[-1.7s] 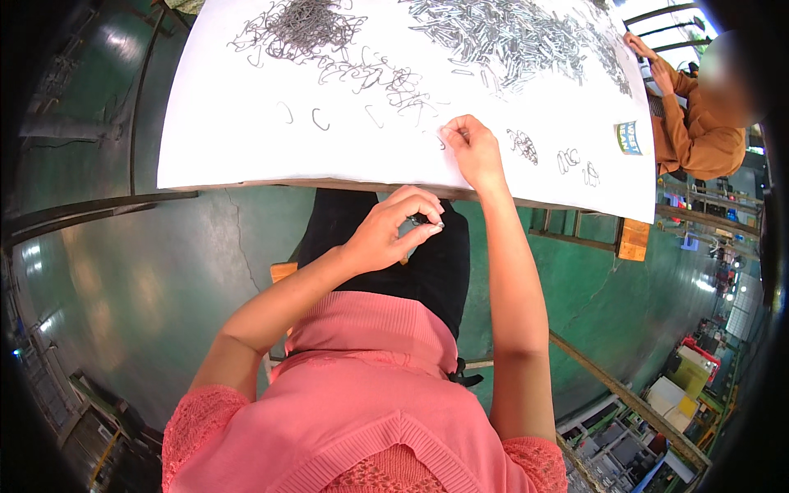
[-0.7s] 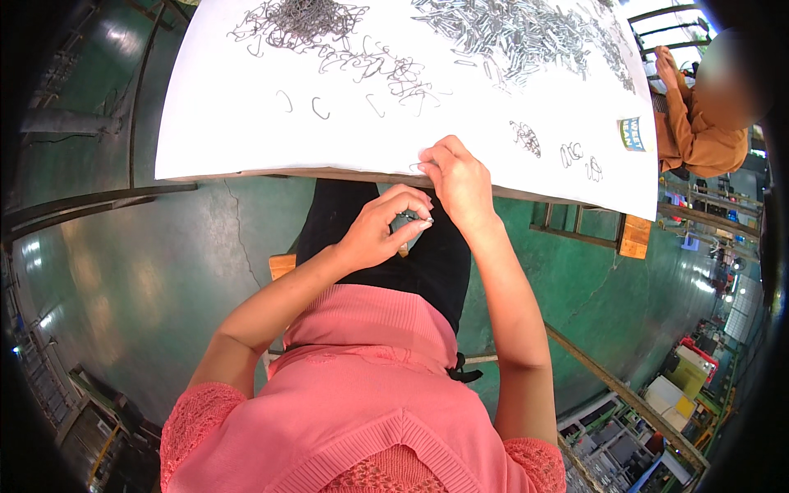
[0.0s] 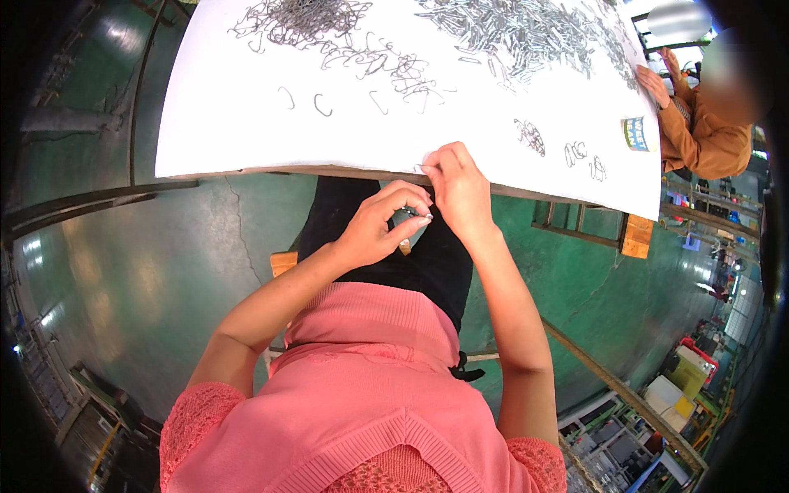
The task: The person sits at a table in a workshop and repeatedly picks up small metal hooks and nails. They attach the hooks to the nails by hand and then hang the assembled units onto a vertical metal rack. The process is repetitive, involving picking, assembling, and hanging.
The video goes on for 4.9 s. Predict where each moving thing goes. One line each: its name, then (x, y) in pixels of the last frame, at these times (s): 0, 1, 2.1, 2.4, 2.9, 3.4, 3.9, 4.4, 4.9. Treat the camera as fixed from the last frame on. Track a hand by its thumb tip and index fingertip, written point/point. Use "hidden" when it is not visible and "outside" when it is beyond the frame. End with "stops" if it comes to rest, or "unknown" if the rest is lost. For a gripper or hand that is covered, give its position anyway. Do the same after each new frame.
chain of metal hooks and clips: (424, 217) (465, 194) (578, 253) (619, 286) (628, 401) (599, 476) outside outside outside
curved wire hook: (420, 168) (496, 228) (703, 332) hidden hidden hidden hidden hidden hidden
left hand: (422, 222)/(423, 214) (472, 223)/(475, 212) (706, 331)/(704, 326) (715, 383)/(715, 377) (716, 426)/(715, 418) (711, 278)/(703, 275) (677, 199)/(667, 198) (671, 191)/(660, 189) (662, 186)/(654, 182)
right hand: (429, 166)/(435, 162) (518, 220)/(509, 213) (694, 342)/(693, 330) (703, 386)/(702, 381) (673, 464)/(670, 459) outside unknown

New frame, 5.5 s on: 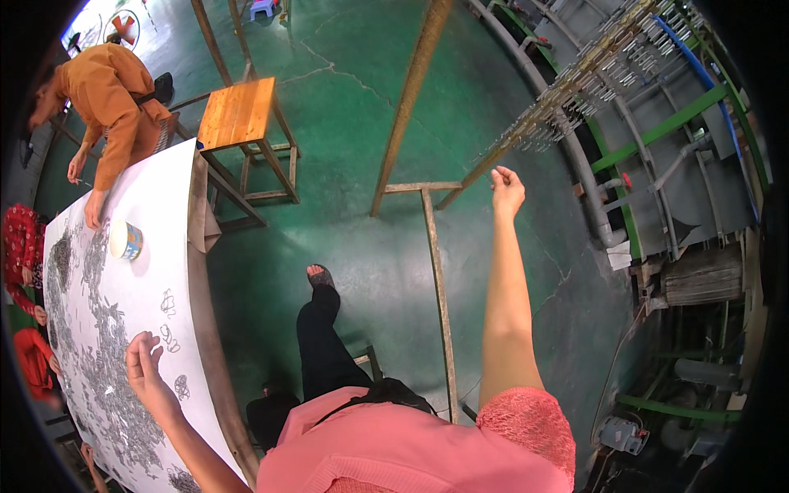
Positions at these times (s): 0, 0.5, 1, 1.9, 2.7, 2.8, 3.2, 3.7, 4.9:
short chain of metal hooks and clips: hidden (495, 147) (501, 161) (262, 285) (241, 382) (245, 389) (245, 412) (246, 433) (229, 460)
left hand: (141, 344)/(143, 333) (146, 342)/(153, 336) (150, 350)/(156, 342) (209, 453)/(196, 459) (207, 464)/(194, 466) (215, 466)/(201, 467) (184, 448)/(180, 447) (173, 419)/(170, 416) (233, 464)/(228, 464)
right hand: (495, 170)/(500, 168) (492, 152)/(495, 153) (498, 164)/(499, 164) (265, 286)/(266, 280) (243, 381)/(242, 380) (246, 388)/(245, 386) (246, 409)/(243, 409) (247, 429)/(244, 428) (233, 447)/(225, 439)

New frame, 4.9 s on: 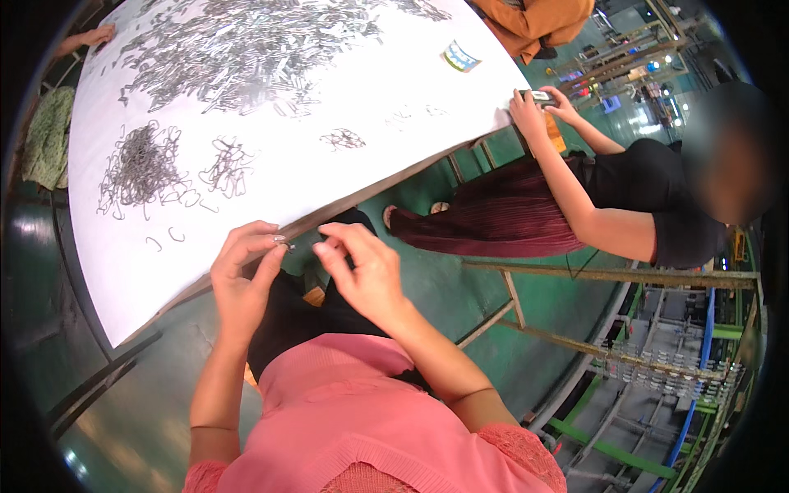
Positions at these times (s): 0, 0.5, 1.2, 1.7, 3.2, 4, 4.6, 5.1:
short chain of metal hooks and clips: (287, 244) (276, 274) (261, 273) (262, 269) (309, 271) (320, 241) (335, 234) (324, 238)
curved wire hook: hidden hidden hidden (208, 178) (314, 258) (334, 227) (348, 225) hidden
left hand: (280, 252)/(275, 243) (279, 280)/(273, 273) (262, 279)/(256, 273) (263, 278)/(257, 272) (307, 289)/(307, 278) (286, 201)/(285, 188) (297, 123)/(293, 115) (315, 226)/(318, 223)
right hand: (322, 247)/(327, 232) (267, 217)/(247, 150) (220, 178)/(215, 166) (213, 181)/(209, 175) (324, 255)/(318, 247) (337, 233)/(337, 230) (351, 233)/(351, 230) (329, 244)/(331, 240)

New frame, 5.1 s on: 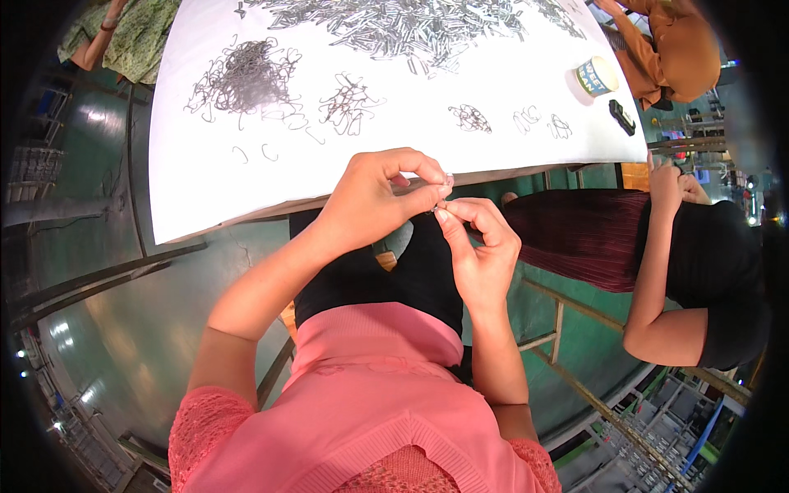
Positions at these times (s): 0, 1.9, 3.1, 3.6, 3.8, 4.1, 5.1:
short chain of metal hooks and clips: (440, 205) (397, 220) (432, 201) (441, 195) (448, 194) (451, 195) (439, 203)
curved wire hook: hidden (353, 85) (444, 187) (450, 180) (460, 179) (483, 185) (448, 197)
left hand: (437, 190)/(439, 188) (390, 229)/(389, 219) (422, 209)/(422, 202) (430, 202)/(430, 198) (434, 205)/(438, 195) (426, 136)/(429, 122) (434, 180)/(434, 177)
right hand: (442, 213)/(446, 209) (360, 92)/(362, 93) (447, 202)/(464, 185) (455, 193)/(468, 182) (461, 195)/(477, 188) (478, 201)/(498, 199) (448, 213)/(468, 212)

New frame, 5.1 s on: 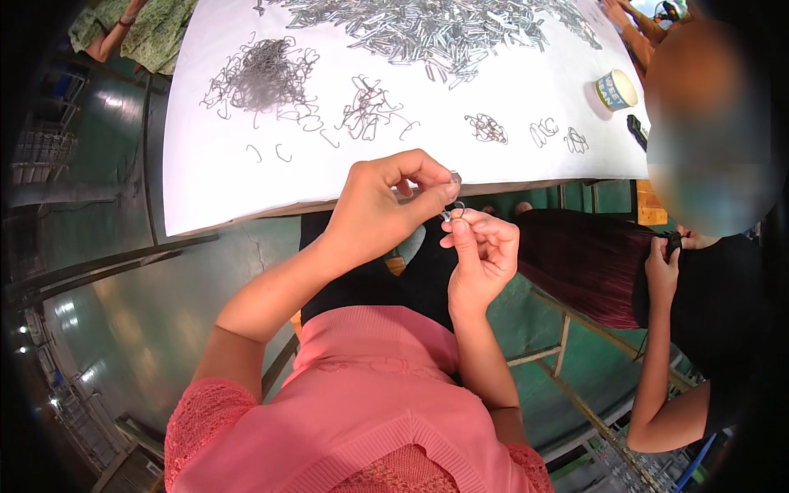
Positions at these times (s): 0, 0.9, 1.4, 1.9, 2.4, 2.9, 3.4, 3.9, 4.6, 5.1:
short chain of metal hooks and clips: (449, 214) (387, 223) (383, 226) (385, 229) (387, 229) (387, 235) (384, 231) stops
curved wire hook: hidden hidden hidden hidden hidden hidden hidden (292, 106) (293, 103) (466, 102)
left hand: (444, 191)/(445, 188) (380, 231)/(378, 221) (377, 235)/(374, 222) (381, 238)/(376, 226) (383, 237)/(380, 227) (384, 241)/(380, 232) (381, 237)/(375, 230) (380, 238)/(374, 230) stops
right hand: (458, 225)/(477, 225) (385, 157)/(378, 147) (328, 141)/(322, 130) (335, 129)/(337, 125) (462, 118)/(462, 108) (302, 119)/(297, 116) (332, 98)/(318, 96) (316, 88)/(298, 89) (294, 108)/(294, 96) (463, 97)/(467, 98)

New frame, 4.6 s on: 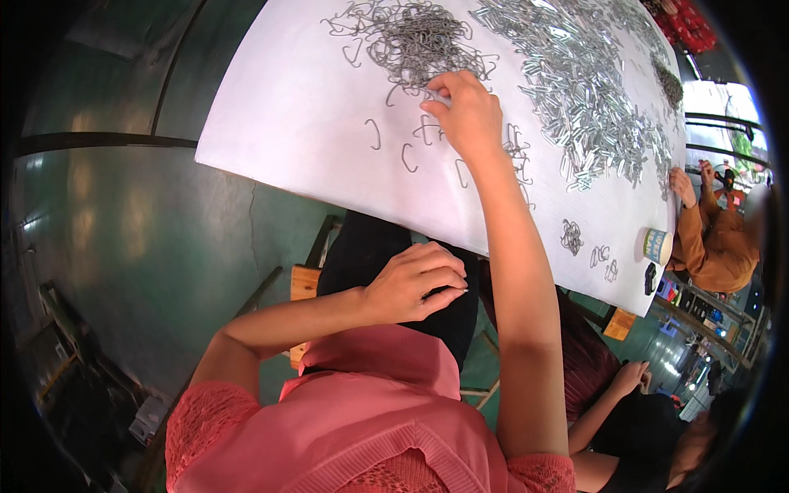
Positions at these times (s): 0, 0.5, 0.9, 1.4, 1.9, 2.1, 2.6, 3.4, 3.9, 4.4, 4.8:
short chain of metal hooks and clips: (465, 290) (465, 287) (464, 266) (460, 260) (459, 261) (458, 261) (462, 261) (464, 263) (467, 262) (470, 263) (483, 266)
curved wire hook: (430, 95) (569, 202) hidden hidden hidden hidden hidden hidden hidden hidden hidden
curved wire hook: hidden hidden hidden (452, 94) (569, 199) (581, 226) hidden hidden hidden hidden hidden
curved wire hook: hidden hidden hidden hidden hidden hidden hidden hidden (388, 112) (394, 116) (513, 222)
left hand: (456, 292)/(460, 286) (459, 290)/(464, 283) (457, 269)/(460, 264) (454, 267)/(457, 261) (453, 265)/(456, 258) (452, 265)/(455, 258) (454, 266)/(458, 261) (457, 266)/(460, 260) (457, 267)/(460, 260) (460, 267)/(465, 262) (473, 270)/(477, 264)
right hand: (428, 101)/(437, 89) (570, 198)/(570, 198) (544, 172)/(548, 162) (459, 99)/(458, 94) (570, 196)/(568, 195) (583, 225)/(585, 220) (435, 103)/(436, 96) (423, 111)/(431, 101) (423, 148)/(420, 134) (404, 120)/(407, 117) (515, 228)/(518, 215)

